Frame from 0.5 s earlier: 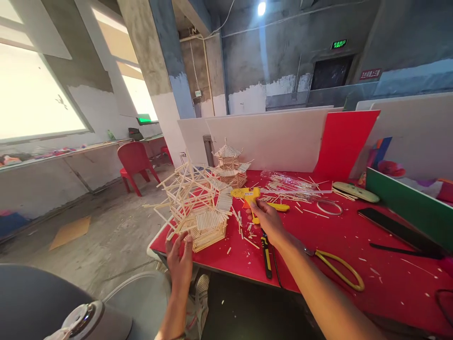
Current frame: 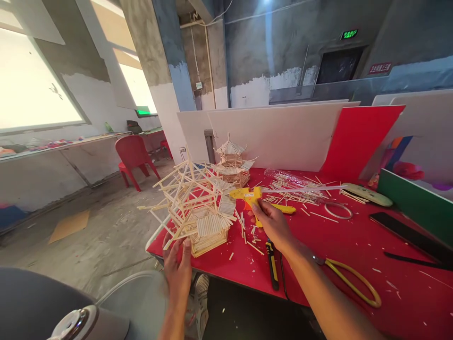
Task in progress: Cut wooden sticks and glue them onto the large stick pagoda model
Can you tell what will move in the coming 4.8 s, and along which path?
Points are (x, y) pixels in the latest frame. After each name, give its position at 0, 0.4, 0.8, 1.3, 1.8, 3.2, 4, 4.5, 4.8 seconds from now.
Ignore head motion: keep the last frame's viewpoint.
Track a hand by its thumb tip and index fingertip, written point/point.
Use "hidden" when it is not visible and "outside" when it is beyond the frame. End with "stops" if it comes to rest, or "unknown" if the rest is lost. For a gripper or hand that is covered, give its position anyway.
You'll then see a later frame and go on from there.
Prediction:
yellow hot glue gun: (250, 198) (246, 191) (256, 198) (259, 182) (255, 188) (243, 195) (267, 192) (224, 197) (224, 197)
left hand: (187, 242)/(187, 238) (189, 240)/(191, 237) (188, 241)/(189, 239) (188, 237)/(188, 241) (190, 236)/(188, 237) (189, 236)/(190, 234) (183, 250)/(179, 245) (176, 255)/(176, 251) (177, 257)/(178, 254)
right hand: (253, 204)/(250, 206) (250, 197)/(246, 202) (258, 204)/(255, 207) (263, 184)/(258, 192) (260, 188)/(255, 194) (240, 193)/(239, 195) (269, 196)/(265, 200) (228, 205)/(228, 200) (226, 205)/(227, 200)

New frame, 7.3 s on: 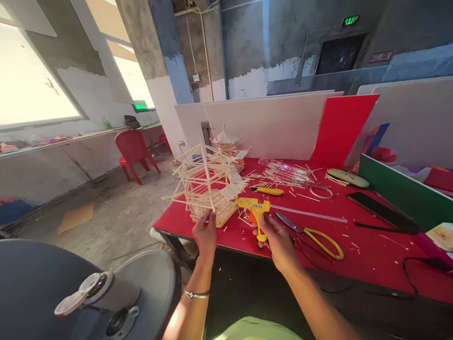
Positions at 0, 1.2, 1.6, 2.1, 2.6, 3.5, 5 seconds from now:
yellow hot glue gun: (256, 211) (247, 217) (242, 219) (235, 223) (221, 198) (244, 198) (258, 210)
left hand: (214, 212)/(212, 210) (204, 222)/(206, 219) (203, 222)/(204, 219) (205, 220)/(206, 218) (208, 217)/(209, 213) (211, 216)/(212, 213) (232, 215)/(228, 208)
right hand: (261, 219)/(256, 217) (253, 222)/(255, 222) (250, 224)/(250, 225) (246, 230)/(244, 232) (229, 215)/(230, 204) (250, 210)/(251, 204) (264, 216)/(263, 216)

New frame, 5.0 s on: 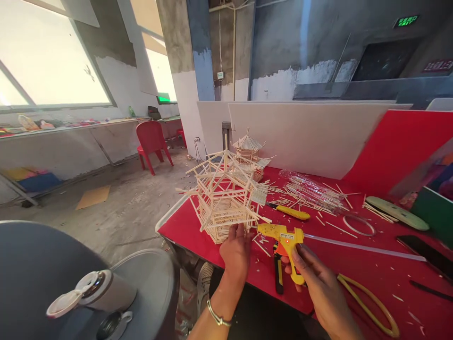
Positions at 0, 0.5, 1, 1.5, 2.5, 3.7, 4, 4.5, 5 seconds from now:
large stick pagoda model: (225, 196) (222, 200) (221, 203) (222, 207) (224, 206) (218, 206) (207, 208) (210, 205) (208, 195)
yellow hot glue gun: (285, 242) (291, 241) (321, 247) (281, 197) (373, 267) (326, 242) stops
left hand: (247, 234)/(243, 225) (242, 238)/(237, 226) (234, 227)/(240, 230) (197, 228)/(199, 231) (216, 243)/(203, 240) (224, 248)/(220, 237) (228, 247)/(222, 235) (222, 253)/(218, 242) (213, 242)/(214, 235)
right hand: (293, 253)/(287, 247) (297, 254)/(294, 247) (331, 262)/(322, 253) (286, 199)/(283, 201) (398, 273)/(380, 274) (249, 271)/(244, 245) (239, 266)/(235, 234) (268, 251)/(262, 253) (256, 230)/(259, 229)

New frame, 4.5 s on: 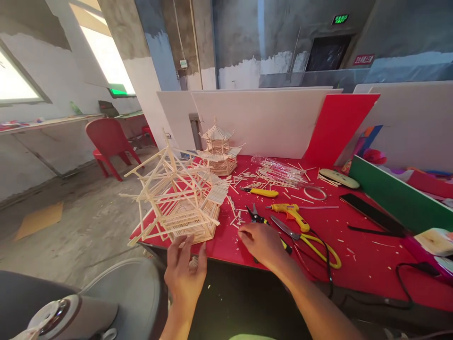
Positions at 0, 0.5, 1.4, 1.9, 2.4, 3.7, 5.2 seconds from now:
large stick pagoda model: (180, 200) (178, 191) stops
short wooden stick: hidden hidden (232, 215) (215, 203) (213, 204) (219, 209) (215, 203)
left hand: (200, 244)/(195, 235) (191, 236)/(190, 229) (228, 208)/(227, 214) (213, 202)/(214, 211) (215, 204)/(213, 211) (220, 205)/(217, 214) (216, 204)/(214, 210)
right hand: (243, 231)/(238, 234) (233, 216)/(235, 214) (235, 216)/(232, 218) (219, 205)/(218, 208) (219, 207)/(218, 210) (227, 214)/(226, 215) (219, 205)/(216, 210)

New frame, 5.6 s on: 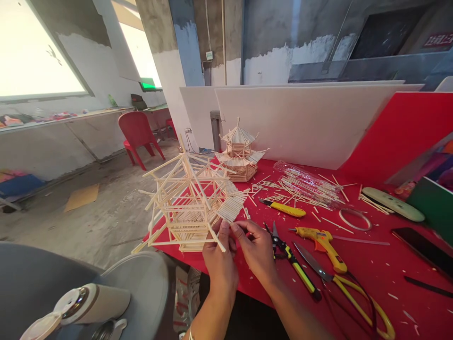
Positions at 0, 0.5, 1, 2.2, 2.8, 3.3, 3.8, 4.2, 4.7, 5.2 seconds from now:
short wooden stick: (229, 222) (230, 222) (222, 233) (222, 234) (223, 235) (229, 228) (208, 203) (202, 214) stops
left hand: (228, 223)/(227, 224) (228, 218)/(227, 225) (217, 222)/(215, 231) (218, 223)/(217, 234) (217, 223)/(218, 231) (221, 220)/(217, 226) (219, 221)/(217, 225) (217, 222)/(217, 226) (217, 223)/(217, 227) (220, 224)/(219, 227)
right hand: (235, 225)/(230, 229) (234, 224)/(229, 229) (228, 231)/(222, 231) (226, 231)/(222, 233) (229, 232)/(223, 233) (236, 229)/(229, 229) (215, 207)/(206, 207) (214, 212)/(201, 218) (209, 213)/(198, 219) (209, 215)/(199, 214)

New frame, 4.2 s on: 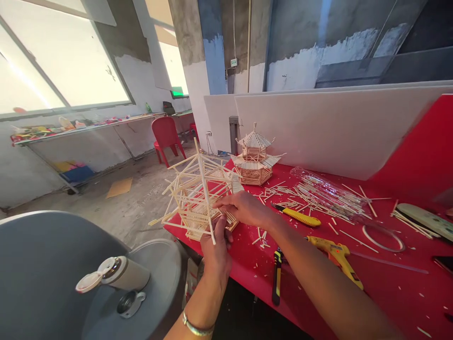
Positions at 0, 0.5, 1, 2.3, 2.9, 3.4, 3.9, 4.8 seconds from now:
black and yellow snips: (278, 266) (278, 266) (278, 266) (278, 266) (307, 256) (278, 266) (280, 265) (282, 269)
short wooden stick: (214, 208) (212, 208) (214, 209) (266, 244) (256, 237) (258, 231) (265, 235) (270, 238)
left hand: (225, 216)/(226, 220) (225, 217)/(226, 221) (228, 217)/(227, 221) (270, 246)/(267, 246) (258, 240)/(255, 240) (259, 235)/(257, 236) (265, 239)/(263, 244) (267, 243)/(271, 251)
right hand: (224, 207)/(212, 210) (220, 207)/(210, 211) (219, 209)/(211, 207) (284, 264)/(286, 251) (316, 274)/(294, 258) (295, 312)/(282, 257) (299, 307)/(283, 249) (298, 313)/(287, 255)

